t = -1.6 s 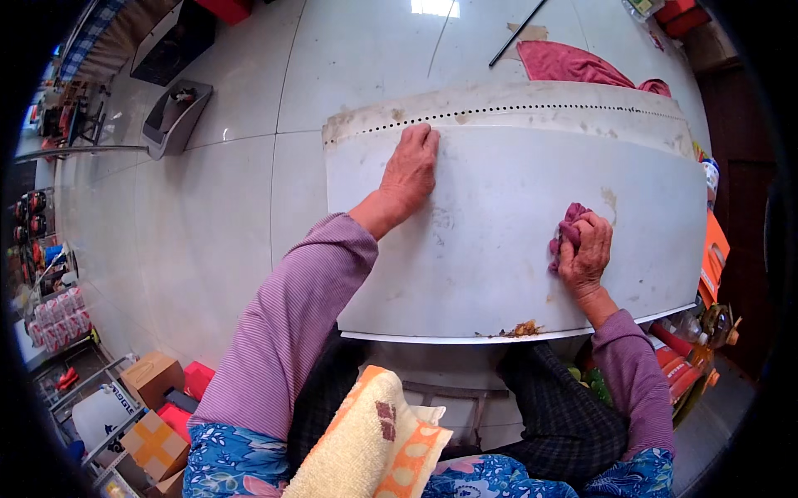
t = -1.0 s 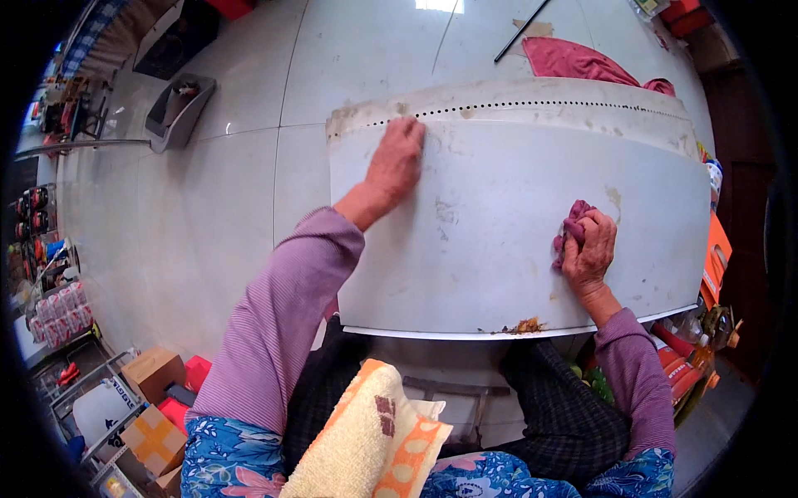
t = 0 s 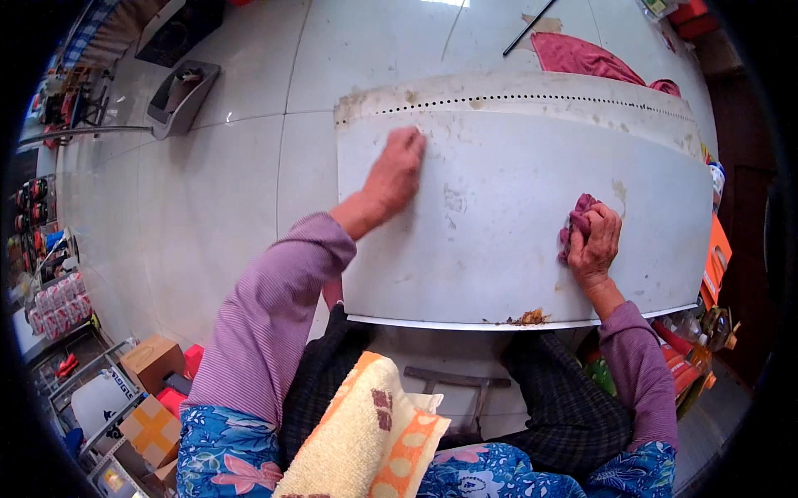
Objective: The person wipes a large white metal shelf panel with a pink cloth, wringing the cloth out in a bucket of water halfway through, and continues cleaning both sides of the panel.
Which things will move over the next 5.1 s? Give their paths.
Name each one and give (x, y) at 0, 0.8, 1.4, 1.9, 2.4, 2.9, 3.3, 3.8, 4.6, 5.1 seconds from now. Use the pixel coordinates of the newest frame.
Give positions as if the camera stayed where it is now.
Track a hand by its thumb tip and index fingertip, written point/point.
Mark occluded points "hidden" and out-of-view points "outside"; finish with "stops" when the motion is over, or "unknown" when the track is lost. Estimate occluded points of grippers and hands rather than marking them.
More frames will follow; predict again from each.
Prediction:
left hand: (411, 160)/(423, 140) (406, 177)/(429, 150) (422, 217)/(444, 192) (442, 250)/(469, 235) (440, 226)/(462, 207) (424, 215)/(446, 192) (424, 218)/(449, 196) (424, 237)/(448, 215) (454, 219)/(444, 222) (447, 219)/(451, 216)

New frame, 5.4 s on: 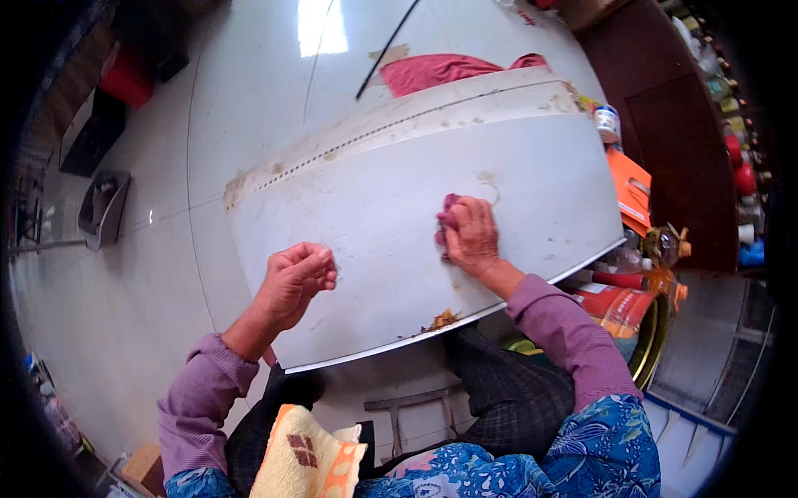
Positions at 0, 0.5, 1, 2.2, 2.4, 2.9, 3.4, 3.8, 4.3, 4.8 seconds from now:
pink cleaning cloth: (449, 222) (394, 239) (421, 275) (425, 294) (458, 255) (391, 348) (410, 340) (417, 333) (411, 340) (517, 471)
left hand: (324, 251)/(325, 261) (304, 268)/(323, 268) (348, 286)/(360, 251) (303, 276)/(343, 257) (334, 275)/(355, 257) (326, 271)/(383, 263) (365, 280)/(439, 269) (370, 329)/(453, 291) (464, 362)/(443, 317) outside/(595, 422)
right hand: (449, 228)/(452, 213) (394, 209)/(381, 214) (539, 204)/(514, 194) (534, 220)/(488, 237) (583, 194)/(527, 170) (433, 370)/(413, 337) (397, 313)/(386, 281) (407, 280)/(415, 267) (399, 241)/(413, 260) (697, 369)/(458, 240)

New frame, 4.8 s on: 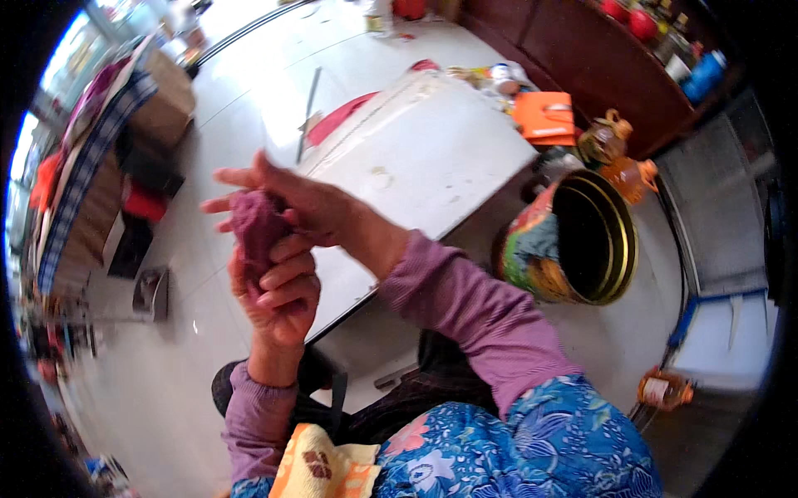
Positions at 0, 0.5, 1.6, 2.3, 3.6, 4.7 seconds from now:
pink cleaning cloth: (258, 233) (596, 184) (621, 215) (605, 199) (346, 229) (389, 183)
left hand: (231, 249)/(290, 209) (617, 179)/(612, 177) (616, 224)/(607, 200) (609, 229)/(595, 204) (261, 268)/(250, 263) (265, 307)/(276, 319)
right hand: (263, 156)/(230, 174) (595, 119)/(580, 109) (644, 185)/(641, 189) (633, 183)/(612, 179) (358, 195)/(355, 187) (375, 163)/(372, 148)

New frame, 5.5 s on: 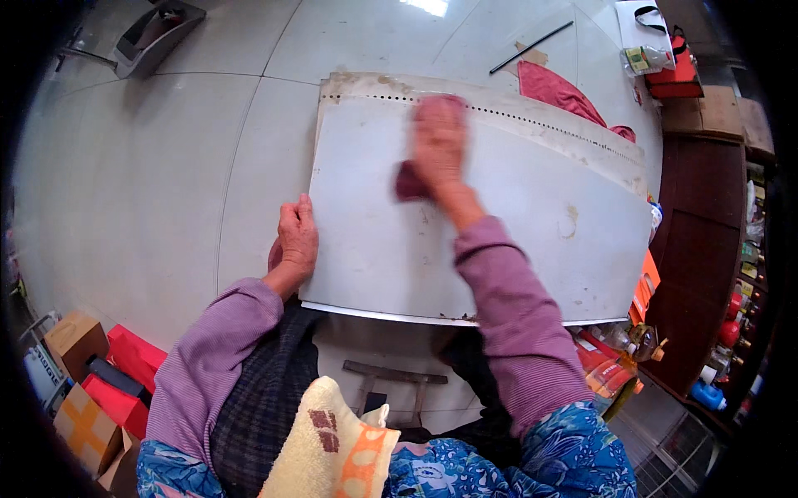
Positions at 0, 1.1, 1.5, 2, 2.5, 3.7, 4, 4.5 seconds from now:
pink cleaning cloth: (430, 146) (538, 153) (615, 285) (627, 223) (628, 244) (598, 292) (602, 305) (540, 281)
left hand: (304, 197)/(302, 214) (278, 197)/(283, 211) (273, 198)/(281, 211) (265, 197)/(274, 204) (262, 198)/(270, 204) (275, 188)/(285, 197) stops
right hand: (423, 130)/(425, 110) (529, 177)/(532, 156) (628, 268)/(633, 268) (630, 212)/(639, 204) (638, 229)/(645, 222) (598, 283)/(613, 276) (608, 292)/(619, 293) (532, 288)/(558, 270)

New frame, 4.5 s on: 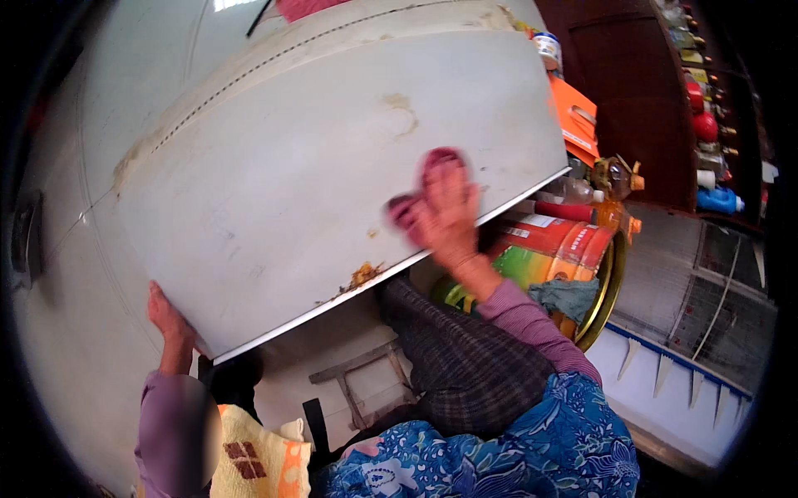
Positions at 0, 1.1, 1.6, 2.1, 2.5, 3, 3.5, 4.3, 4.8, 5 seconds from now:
pink cleaning cloth: (426, 194) (257, 280) (193, 252) (152, 233) (140, 237) (122, 206) (182, 217) (193, 191) (229, 134) (187, 171)
left hand: (151, 278)/(168, 284) (158, 274)/(174, 287) (163, 269)/(178, 282) (152, 286)/(182, 270) (153, 294)/(176, 280) (156, 284)/(174, 275) (184, 259)/(169, 258) (179, 262)/(166, 254) stops
right hand: (424, 207)/(440, 170) (293, 302)/(264, 295) (226, 278)/(200, 270) (174, 255)/(159, 253) (161, 264)/(148, 262) (142, 227)/(136, 222) (203, 232)/(181, 223) (190, 178)/(195, 175) (206, 131)/(212, 128) (181, 158)/(188, 150)

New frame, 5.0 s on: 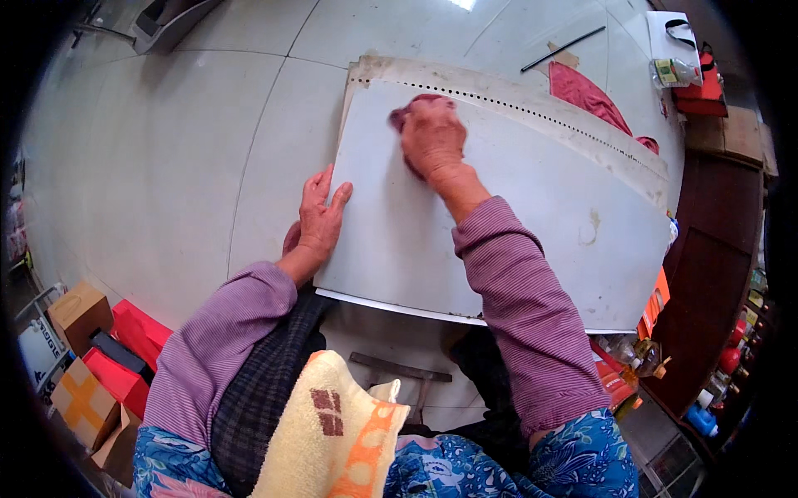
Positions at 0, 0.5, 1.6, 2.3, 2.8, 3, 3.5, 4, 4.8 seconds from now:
pink cleaning cloth: (420, 124) (434, 125) (424, 118) (510, 155) (433, 220) (471, 194) (450, 237) (456, 201) (445, 150)
right hand: (427, 111)/(434, 110) (431, 112)/(435, 110) (409, 107)/(409, 106) (509, 150)/(509, 143) (435, 211)/(444, 207) (466, 191)/(477, 194) (449, 228)/(451, 226) (452, 199)/(449, 196) (435, 163)/(437, 141)

